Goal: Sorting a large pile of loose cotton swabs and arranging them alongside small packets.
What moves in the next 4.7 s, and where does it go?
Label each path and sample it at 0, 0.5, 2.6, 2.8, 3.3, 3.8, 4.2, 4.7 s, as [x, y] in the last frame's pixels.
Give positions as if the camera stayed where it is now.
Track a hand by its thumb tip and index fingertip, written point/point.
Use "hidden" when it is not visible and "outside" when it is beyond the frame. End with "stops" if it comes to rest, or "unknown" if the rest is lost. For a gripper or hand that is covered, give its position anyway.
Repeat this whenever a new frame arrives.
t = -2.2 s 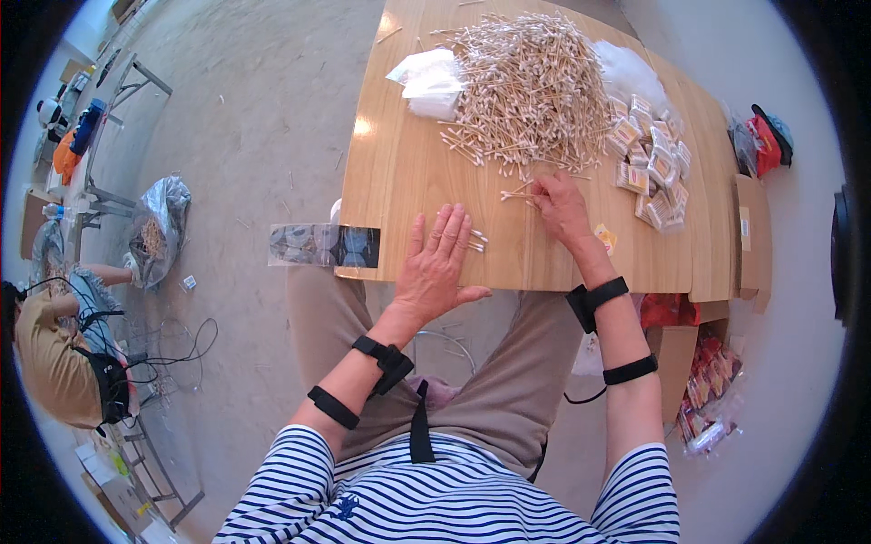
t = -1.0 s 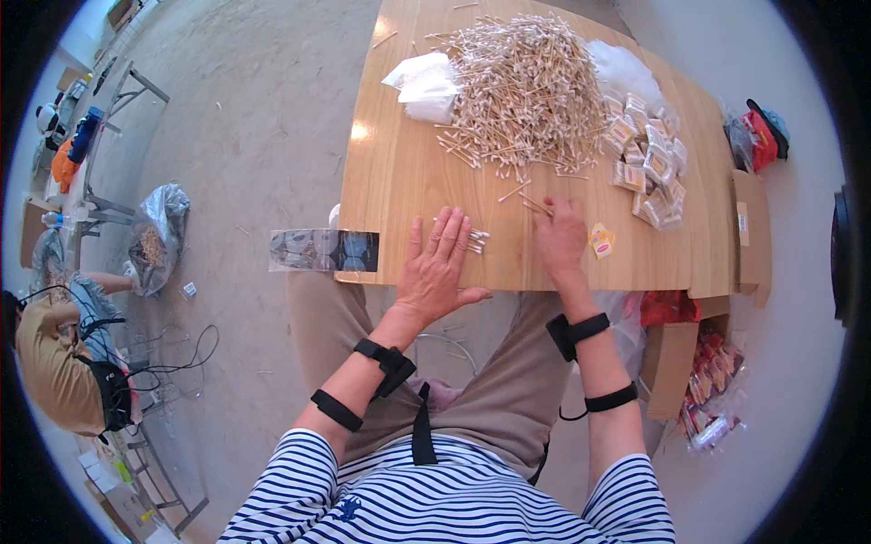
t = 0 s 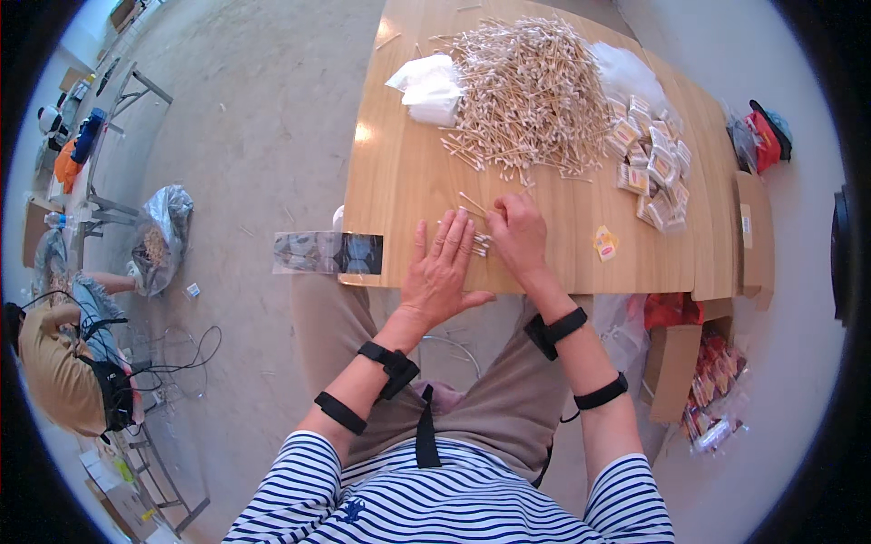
right hand: [496, 214]/[496, 207] [502, 210]/[498, 209] [478, 180]/[475, 172] [476, 165]/[474, 156] [519, 176]/[518, 176] [525, 191]/[525, 192] [516, 203]/[516, 200] [491, 203]/[491, 202]

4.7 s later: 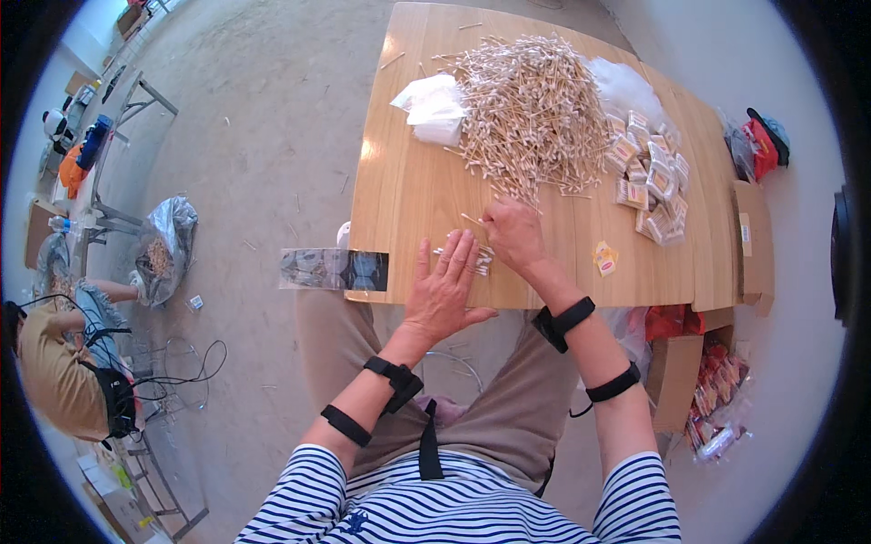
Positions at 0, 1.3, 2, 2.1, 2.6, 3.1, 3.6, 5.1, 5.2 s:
right hand: [491, 220]/[492, 220] [478, 233]/[480, 234] [500, 230]/[498, 228] [514, 229]/[511, 227] [525, 229]/[523, 227] [489, 229]/[489, 225] [500, 244]/[500, 238] [492, 225]/[492, 205] [487, 250]/[495, 218]

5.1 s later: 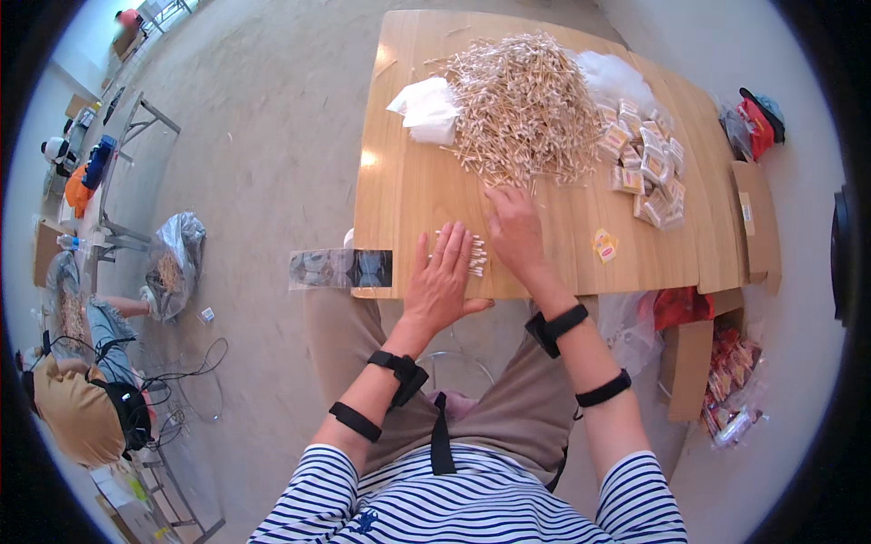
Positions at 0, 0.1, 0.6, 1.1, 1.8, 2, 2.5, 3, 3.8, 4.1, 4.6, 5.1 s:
row of cotton swabs: [465, 253] [465, 253] [458, 256] [452, 260] [445, 260] [451, 262] [462, 270] [456, 260] stops
yellow paper label: hidden hidden hidden hidden hidden hidden hidden [600, 238] [596, 246] [595, 244] [596, 240] [563, 254]
left hand: [492, 305]/[466, 235] [491, 304]/[466, 234] [463, 282]/[464, 237] [444, 260]/[423, 213] [436, 235]/[430, 208] [448, 284]/[427, 228] [461, 310]/[453, 242] [453, 310]/[447, 241] [454, 310]/[444, 240] [454, 309]/[445, 239] [460, 311]/[447, 239] [547, 271]/[536, 240]
right hand: [493, 219]/[491, 198] [489, 242]/[495, 210] [467, 303]/[475, 244] [462, 297]/[475, 233] [447, 285]/[454, 231] [457, 305]/[474, 227] [465, 300]/[462, 232] [596, 244]/[612, 241] [602, 245]/[608, 245] [595, 245]/[602, 246] [596, 236]/[601, 247] [573, 251]/[576, 272]

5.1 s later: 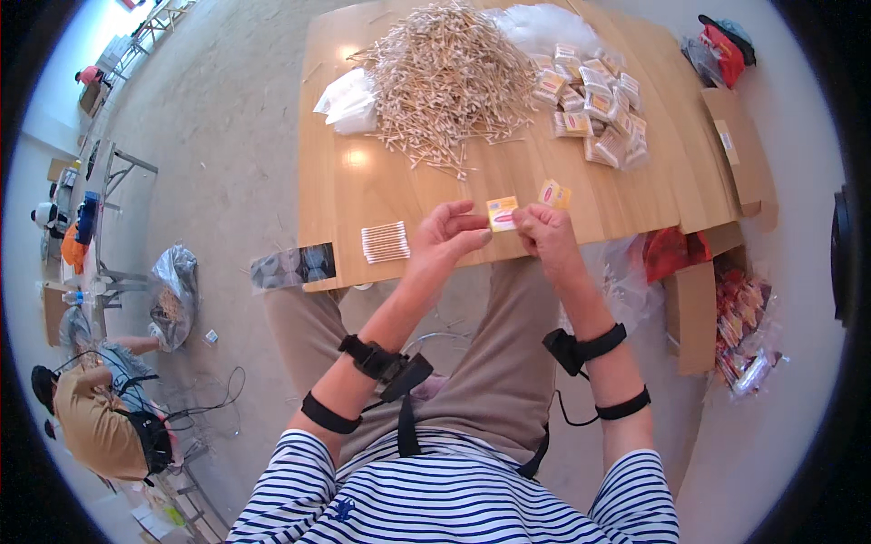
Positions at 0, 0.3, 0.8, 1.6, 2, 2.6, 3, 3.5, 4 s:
yellow paper label: [504, 215] [523, 220] [541, 231] [546, 222] [553, 222] [538, 222] [532, 214] [505, 204] [500, 242]
yellow paper label: hidden hidden hidden [535, 228] [527, 204] stops
yellow paper label: hidden hidden hidden hidden hidden [541, 242] [542, 239] [540, 219] [547, 204]
left hand: [484, 235]/[473, 206] [515, 227]/[512, 205] [527, 220]/[529, 206] [530, 214]/[525, 200] [522, 198]/[518, 182] [529, 208]/[525, 195] [531, 201]/[527, 193] [499, 196]/[497, 195] [501, 233]/[496, 228]
right hand: [514, 210]/[521, 232] [533, 225]/[530, 237] [547, 231]/[545, 245] [552, 218]/[556, 228] [561, 219]/[558, 224] [548, 221]/[544, 238] [546, 216]/[541, 233] [545, 201]/[548, 215] [513, 227]/[519, 224]

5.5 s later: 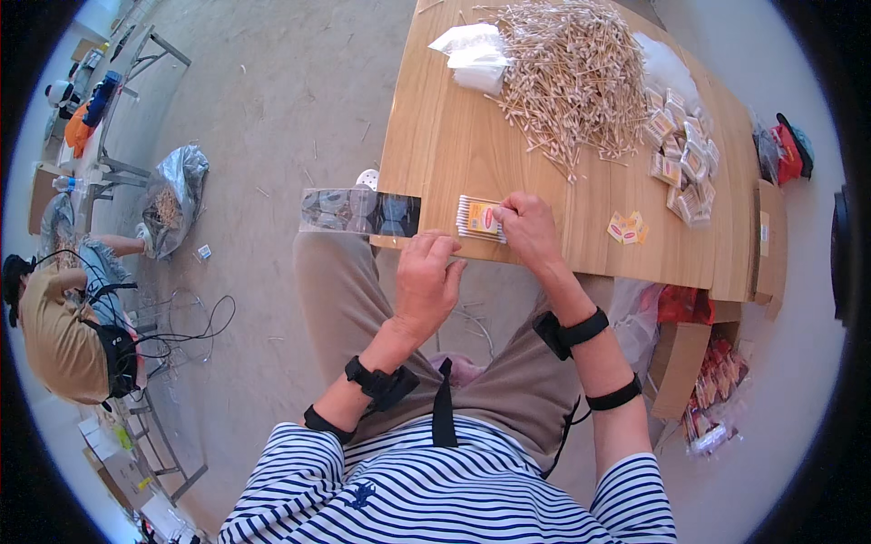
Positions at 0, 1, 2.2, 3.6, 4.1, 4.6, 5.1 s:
left hand: [458, 262]/[453, 248] [486, 278]/[485, 214] [466, 307]/[483, 252] [463, 275]/[454, 196] [457, 272]/[452, 195] [455, 284]/[456, 227] [456, 281]/[451, 220]
right hand: [493, 209]/[502, 211] [484, 267]/[510, 197] [477, 248]/[489, 193] [465, 260]/[483, 192] [469, 251]/[483, 194] [470, 248]/[485, 194] unknown

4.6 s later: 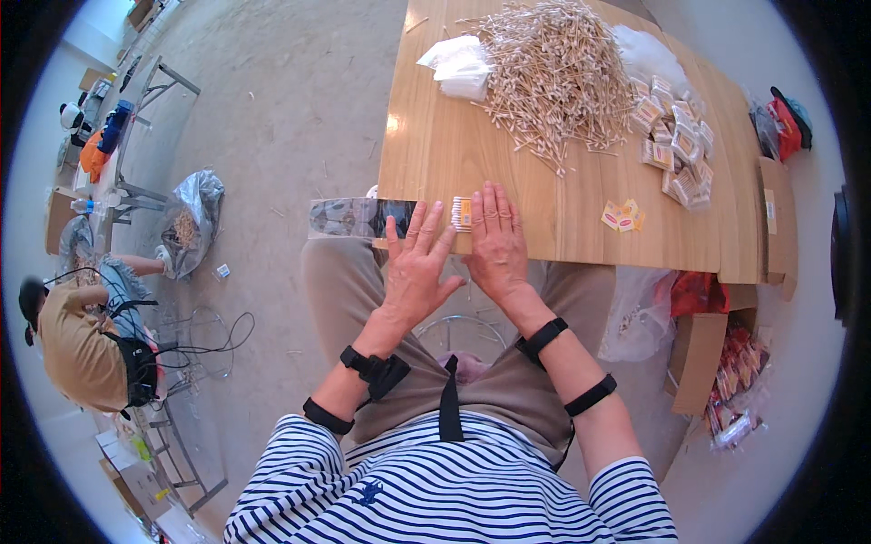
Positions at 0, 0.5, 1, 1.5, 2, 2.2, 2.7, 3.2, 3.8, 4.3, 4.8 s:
left hand: [458, 283]/[454, 228] [459, 280]/[448, 222] [461, 279]/[453, 228] [460, 272]/[451, 226] [465, 267]/[454, 218] [466, 268]/[453, 218] [468, 266]/[452, 212] [467, 266]/[454, 208] [464, 264]/[451, 193] [457, 269]/[453, 198] [448, 259]/[449, 205]

